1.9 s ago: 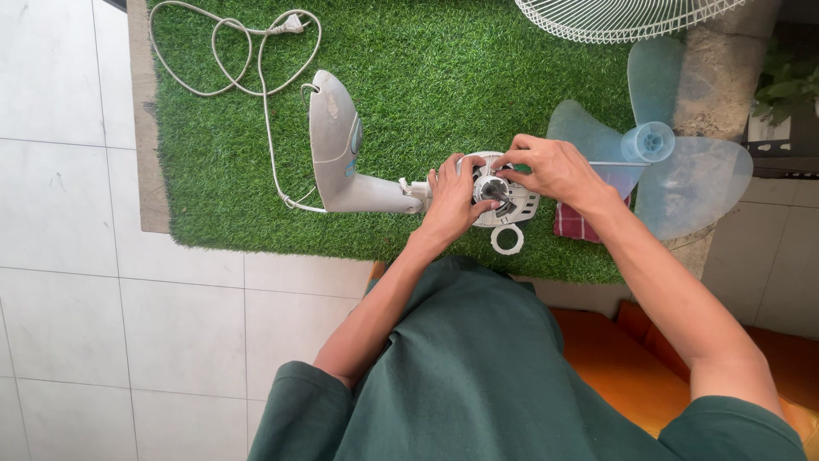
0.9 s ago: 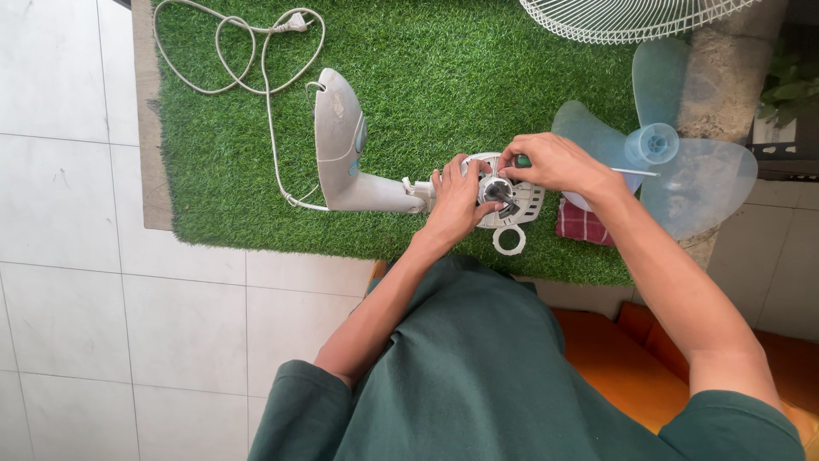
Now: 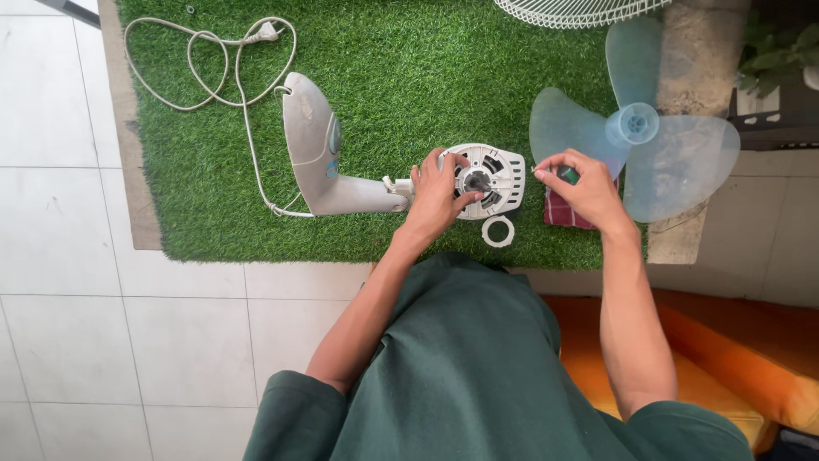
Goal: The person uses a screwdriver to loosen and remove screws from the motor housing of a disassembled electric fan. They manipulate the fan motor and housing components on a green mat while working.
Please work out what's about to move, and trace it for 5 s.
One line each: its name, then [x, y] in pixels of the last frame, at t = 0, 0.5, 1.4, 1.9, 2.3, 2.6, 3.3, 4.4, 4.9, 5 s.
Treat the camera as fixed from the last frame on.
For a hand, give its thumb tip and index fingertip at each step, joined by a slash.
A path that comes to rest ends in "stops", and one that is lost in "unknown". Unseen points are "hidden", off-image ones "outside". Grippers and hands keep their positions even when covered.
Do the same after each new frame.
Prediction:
white fan body with motor housing and cord: [390, 195] [389, 196] [390, 196] [393, 194] [392, 193] [392, 194] [390, 191] [406, 195] [416, 197] [416, 197]
green-handled screwdriver: [576, 183] [557, 236] [555, 237] [572, 250] [520, 240] [509, 219] stops
small metal screw: [534, 169] [522, 218] hidden hidden hidden hidden hidden hidden hidden hidden
left hand: [482, 197]/[463, 163] [481, 197]/[453, 156] [468, 224]/[452, 137] [462, 225]/[452, 139] [464, 222]/[452, 138] [461, 222]/[447, 137] [458, 221]/[447, 135] [356, 161]/[317, 145] [427, 228]/[416, 184] [424, 217]/[417, 179]
right hand: [539, 175]/[542, 169] [520, 219]/[524, 216] [523, 216]/[530, 206] [588, 190]/[575, 187] [582, 192]/[550, 195] [574, 198]/[538, 195] [524, 208]/[531, 208] [524, 215]/[534, 206] [493, 210]/[545, 171] [492, 208]/[522, 168]

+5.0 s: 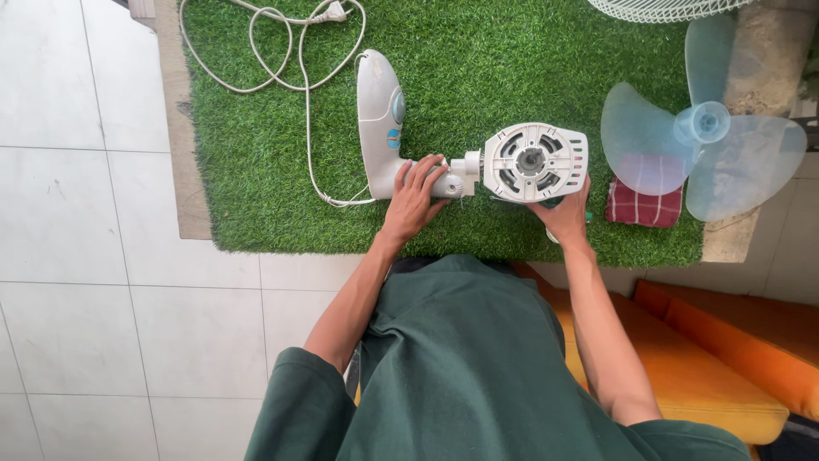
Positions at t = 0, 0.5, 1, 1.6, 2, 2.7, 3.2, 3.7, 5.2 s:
white fan body with motor housing and cord: [443, 182] [444, 179] [449, 160] [463, 148] [473, 150] [492, 154] [504, 133] [502, 132] [498, 120]
left hand: [447, 204]/[445, 164] [435, 198]/[439, 161] [440, 181]/[442, 144] [453, 174]/[456, 129] [467, 179]/[467, 135] [492, 182]/[483, 152] [494, 162]/[484, 130] [491, 161]/[488, 129] [484, 151]/[492, 100]
right hand: [519, 196]/[552, 156] [510, 199]/[530, 159] [516, 177]/[552, 124] [547, 158]/[567, 135] [598, 141]/[604, 133] [626, 116]/[611, 152] [621, 95]/[600, 123] [611, 113]/[586, 143] [541, 217]/[547, 204]

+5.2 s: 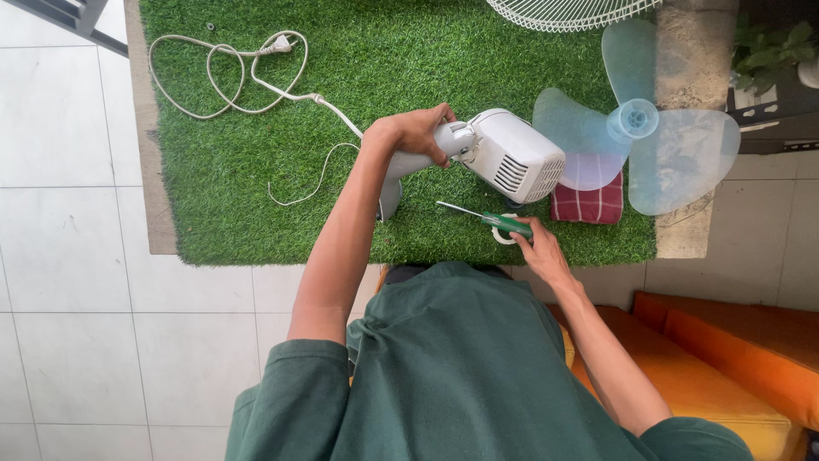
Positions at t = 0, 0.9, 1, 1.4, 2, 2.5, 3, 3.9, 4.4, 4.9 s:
green-handled screwdriver: [488, 219] [510, 220] [508, 218] [501, 214] [507, 214] [508, 214] [510, 213] [512, 212] [494, 219] [500, 216]
right hand: [509, 230]/[515, 217] [542, 244]/[548, 224] [537, 243]/[543, 221] [532, 241]/[538, 220] [537, 243]/[541, 223] [534, 245]/[538, 225] [534, 243]/[538, 223] [554, 233]/[527, 216] [505, 255]/[508, 224] [508, 249]/[516, 216]

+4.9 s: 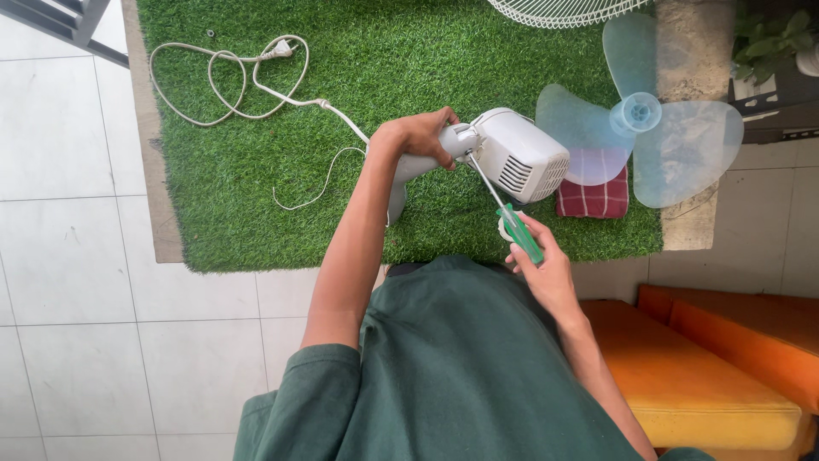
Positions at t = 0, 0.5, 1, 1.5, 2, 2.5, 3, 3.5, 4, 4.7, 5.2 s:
right hand: [513, 246]/[519, 214] [535, 229]/[506, 232] [508, 248]/[514, 223] [528, 231]/[504, 233] [512, 239]/[518, 230] [528, 229]/[506, 236] [517, 233]/[516, 231] [503, 244]/[520, 223] [535, 227]/[515, 216] [514, 231]/[499, 222] [496, 242]/[505, 215]

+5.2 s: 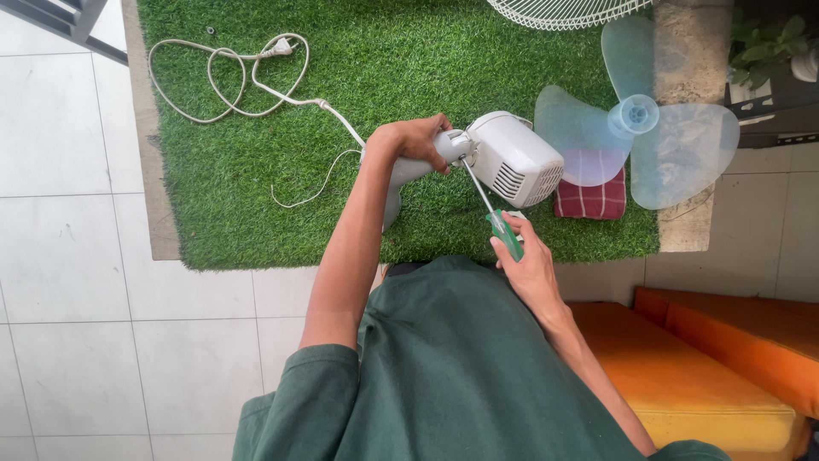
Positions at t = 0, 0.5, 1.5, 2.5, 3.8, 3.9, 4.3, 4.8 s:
right hand: [496, 243]/[504, 216] [525, 231]/[510, 207] [504, 234]/[501, 211] [512, 226]/[505, 207] [516, 232]/[496, 211] [512, 234]/[497, 213] [494, 244]/[496, 212] [492, 248]/[494, 209]

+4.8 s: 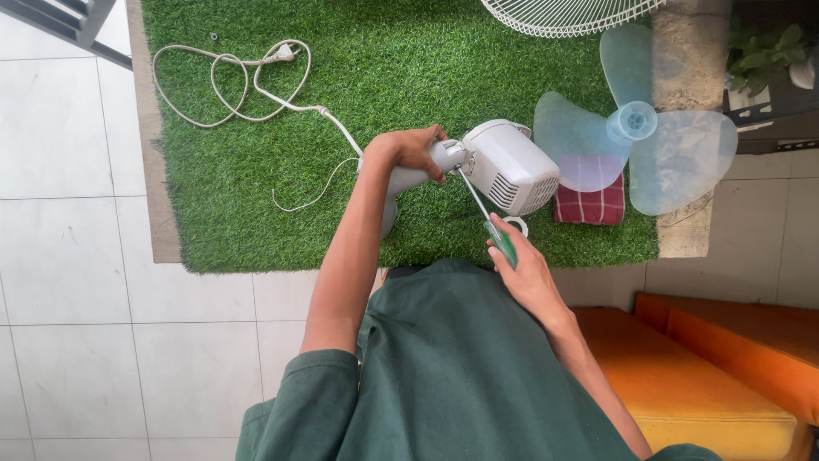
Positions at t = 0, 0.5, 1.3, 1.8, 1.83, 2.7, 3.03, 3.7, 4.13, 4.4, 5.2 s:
right hand: [492, 253]/[494, 214] [524, 233]/[498, 219] [518, 237]/[498, 222] [500, 243]/[498, 218] [499, 243]/[498, 217] [512, 243]/[504, 217] [525, 239]/[497, 227] [492, 250]/[495, 218] [495, 250]/[495, 218] [523, 235]/[504, 216] [531, 240]/[527, 249]

